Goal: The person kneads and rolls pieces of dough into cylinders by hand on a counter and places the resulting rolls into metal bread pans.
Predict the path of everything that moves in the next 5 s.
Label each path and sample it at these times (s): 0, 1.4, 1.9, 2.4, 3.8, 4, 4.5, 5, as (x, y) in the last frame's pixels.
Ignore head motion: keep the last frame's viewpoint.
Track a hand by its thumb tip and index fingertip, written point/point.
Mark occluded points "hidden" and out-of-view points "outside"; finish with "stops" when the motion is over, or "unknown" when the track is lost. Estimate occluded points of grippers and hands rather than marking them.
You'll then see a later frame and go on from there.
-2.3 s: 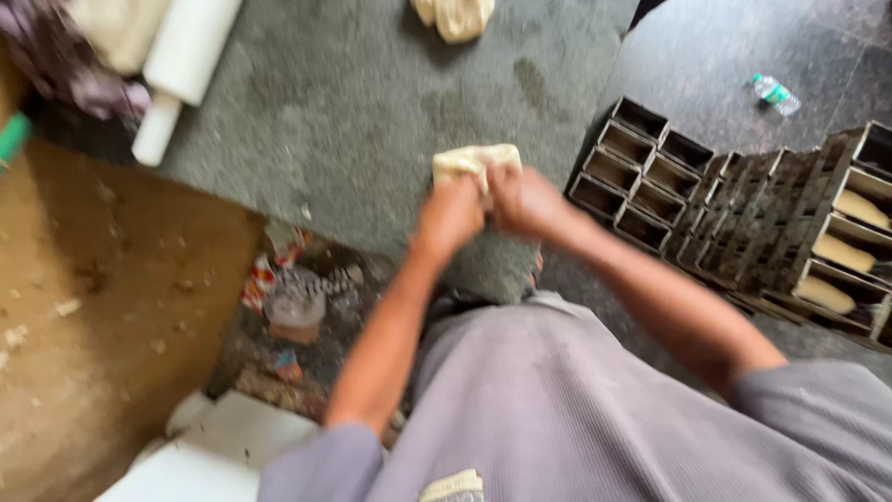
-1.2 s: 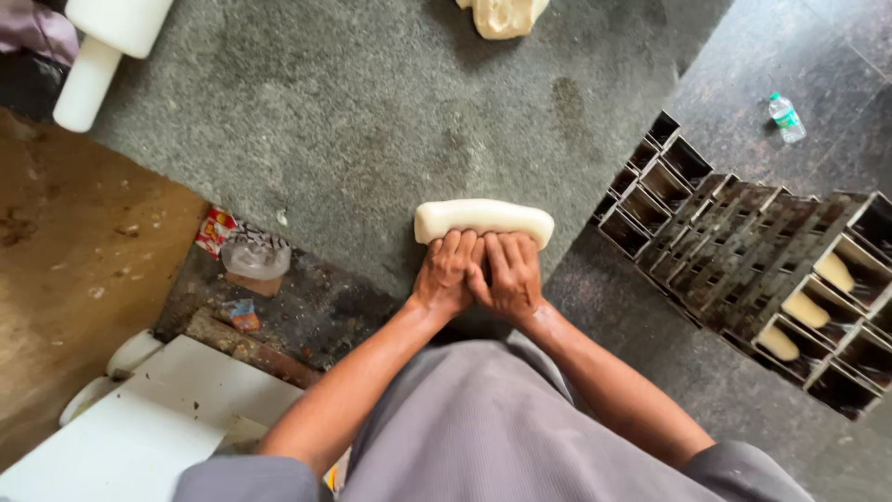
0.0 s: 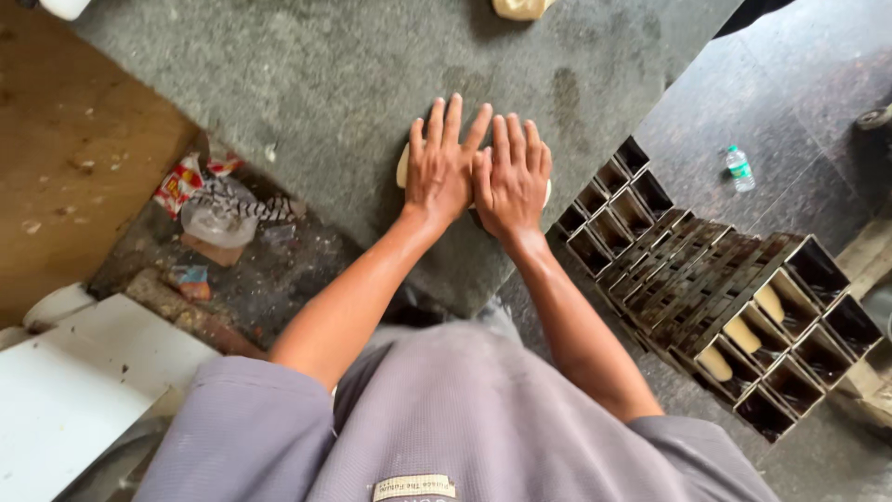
pale dough piece: (474, 179) (474, 151) (452, 209) (459, 185) (800, 262) stops
left hand: (483, 156)/(483, 113) (471, 139)/(469, 96) (437, 220)/(413, 172) (411, 196)/(407, 155) (681, 242)/(684, 232) (628, 242)/(627, 229) (570, 205)/(577, 190) (301, 111)/(291, 102)
right hand: (476, 162)/(499, 124) (468, 146)/(491, 108) (475, 218)/(503, 185) (488, 226)/(503, 196) (718, 287)/(737, 285) (698, 261)/(718, 253) (607, 259)/(626, 246) (507, 41)/(520, 26)

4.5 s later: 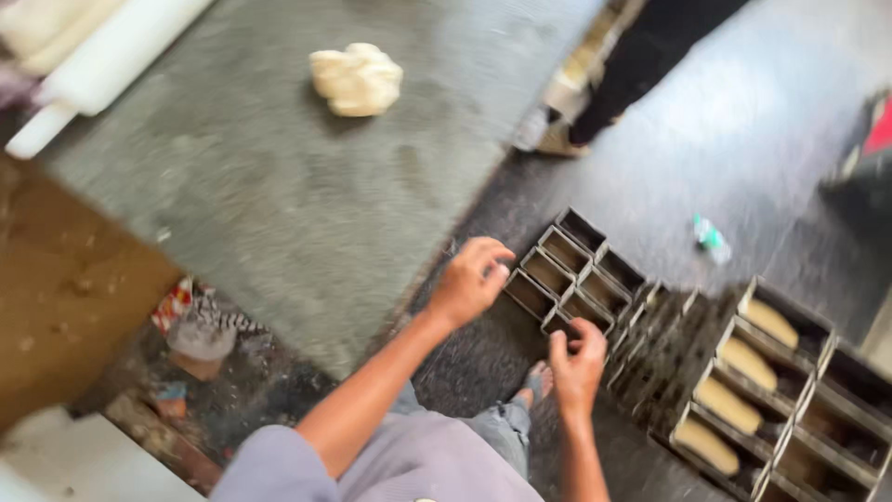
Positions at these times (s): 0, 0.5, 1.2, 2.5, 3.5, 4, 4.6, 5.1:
pale dough piece: (357, 79) (357, 79) (332, 176) (341, 315) (630, 107) (393, 224) (423, 196) (408, 286)
left hand: (495, 281)/(500, 267) (272, 222)/(265, 216) (295, 205)/(285, 202) (314, 276)/(341, 270) (298, 267)/(279, 262) (293, 271)/(282, 275) (292, 268)/(281, 272) (380, 210)/(367, 195)
right hand: (556, 336)/(575, 322) (434, 160)/(447, 149) (362, 161)/(353, 148) (349, 287)/(348, 292) (727, 132)/(687, 109) (375, 250)/(387, 245) (392, 160)/(418, 171) (428, 182)/(441, 188)

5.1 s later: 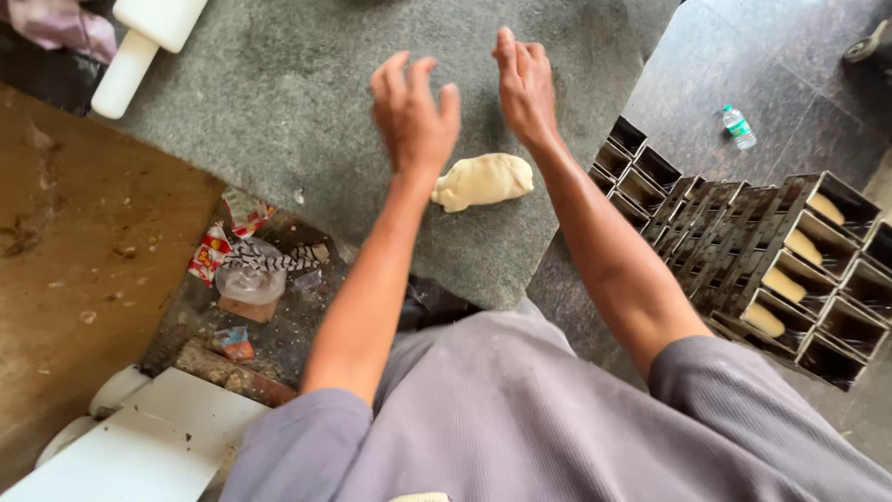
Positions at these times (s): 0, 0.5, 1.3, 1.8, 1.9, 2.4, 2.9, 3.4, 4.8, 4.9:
pale dough piece: (482, 181) (497, 186) (484, 181) (489, 139) (477, 127) (460, 162) (463, 167) (445, 192) (485, 135) (489, 144)
left hand: (443, 94)/(426, 77) (504, 149)/(497, 111) (391, 188)/(364, 184) (486, 72)/(468, 52) (491, 57)/(475, 28) (480, 144)/(478, 142) (477, 175)/(473, 169) (479, 150)/(466, 118) (472, 94)/(461, 80) (480, 136)/(465, 109)
right hand: (501, 53)/(502, 64) (492, 144)/(523, 100) (570, 178)/(582, 170) (498, 76)/(506, 35) (498, 47)/(518, 11) (488, 129)/(489, 138) (480, 182)/(479, 166) (477, 147)/(492, 118) (483, 102)/(510, 67) (478, 143)/(499, 106)

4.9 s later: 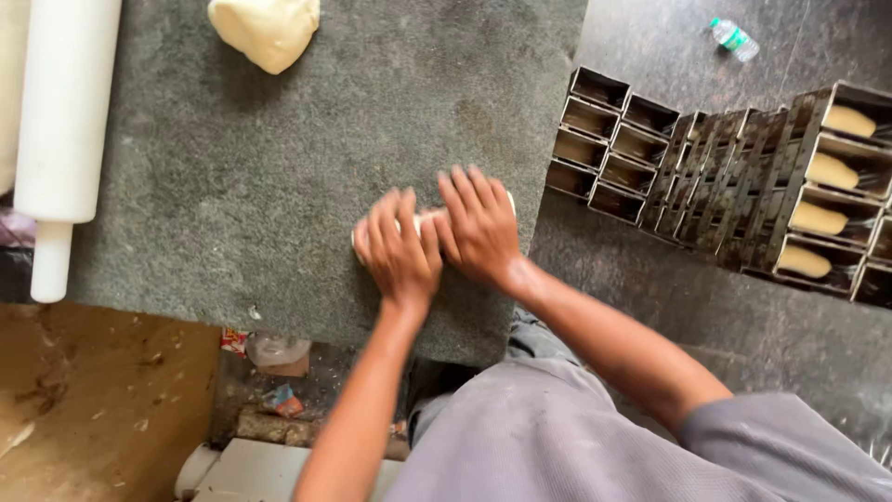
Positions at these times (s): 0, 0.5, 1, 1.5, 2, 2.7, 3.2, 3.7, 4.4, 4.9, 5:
pale dough piece: (432, 222) (415, 216) (446, 313) (772, 309) outside (803, 281) outside stops
pale dough piece: (265, 28) (265, 28) (265, 28) (265, 28) (265, 28) (265, 28) (265, 28) (265, 28) (454, 215) (603, 247) (605, 208)
left hand: (427, 205)/(405, 180) (401, 196)/(369, 165) (400, 303)/(376, 262) (675, 298)/(666, 267) (828, 276)/(826, 253) (693, 228)/(682, 209) (633, 252)/(619, 236) (421, 264)/(414, 264) (436, 216)/(407, 209) (589, 200)/(559, 192) (555, 197)/(507, 183)
right hand: (432, 206)/(440, 164) (411, 199)/(426, 149) (479, 302)/(483, 268) (753, 312)/(748, 289) (870, 271)/(888, 257) (785, 269)/(781, 270) (747, 227)/(742, 225) (515, 145)/(512, 129) (457, 201)/(449, 187) (635, 164)/(592, 173) (649, 126)/(612, 136)

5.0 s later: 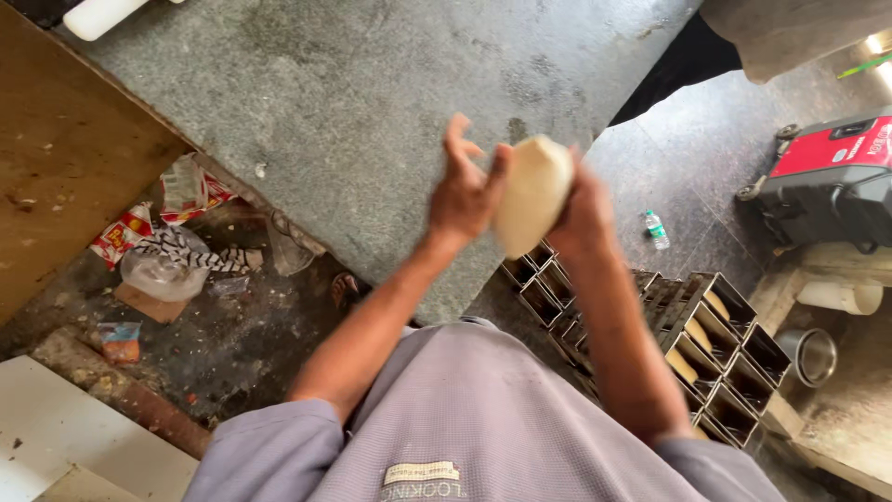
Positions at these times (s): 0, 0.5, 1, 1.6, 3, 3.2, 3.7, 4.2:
pale dough piece: (532, 192) (505, 113) (518, 124) (508, 137) (483, 141) (477, 128) (459, 142) (462, 148)
left hand: (500, 152)/(461, 134) (366, 146)/(342, 122) (375, 145)/(355, 126) (502, 156)/(501, 113) (492, 96)/(478, 75) (505, 71)/(497, 52) (476, 130)/(474, 123) (471, 143)/(467, 143)
right hand: (591, 149)/(560, 146) (470, 146)/(485, 146) (483, 113)/(494, 125) (505, 151)/(529, 125) (523, 74)/(520, 76) (511, 61)/(519, 52) (478, 129)/(482, 121) (475, 144)/(478, 141)

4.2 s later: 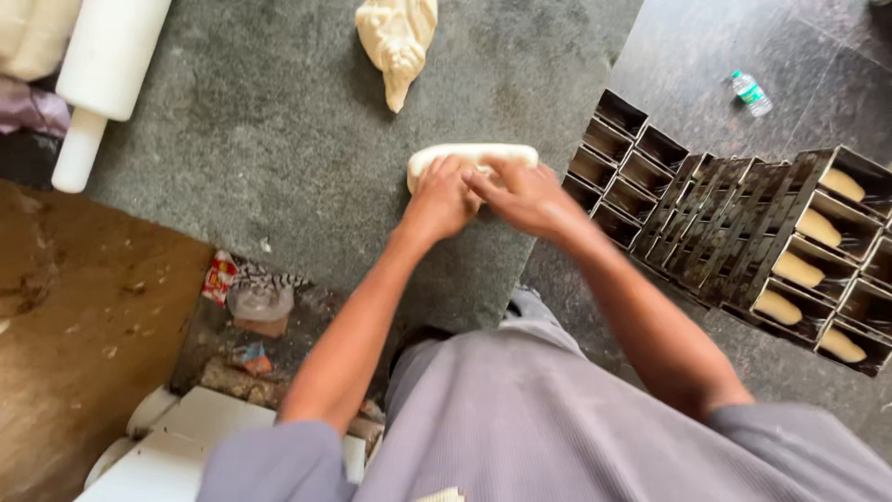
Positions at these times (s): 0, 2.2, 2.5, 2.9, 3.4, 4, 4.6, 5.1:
pale dough piece: (472, 163) (481, 136) (460, 128) (431, 184) (586, 282) (886, 283) (877, 296) (877, 296)
left hand: (478, 160)/(475, 159) (485, 137)/(468, 109) (448, 78)/(429, 50) (403, 211)/(367, 143) (549, 274)/(545, 242) (838, 293)/(835, 268) (637, 209)/(631, 190) (563, 236)/(559, 226)
right hand: (482, 164)/(486, 154) (489, 132)/(500, 107) unknown

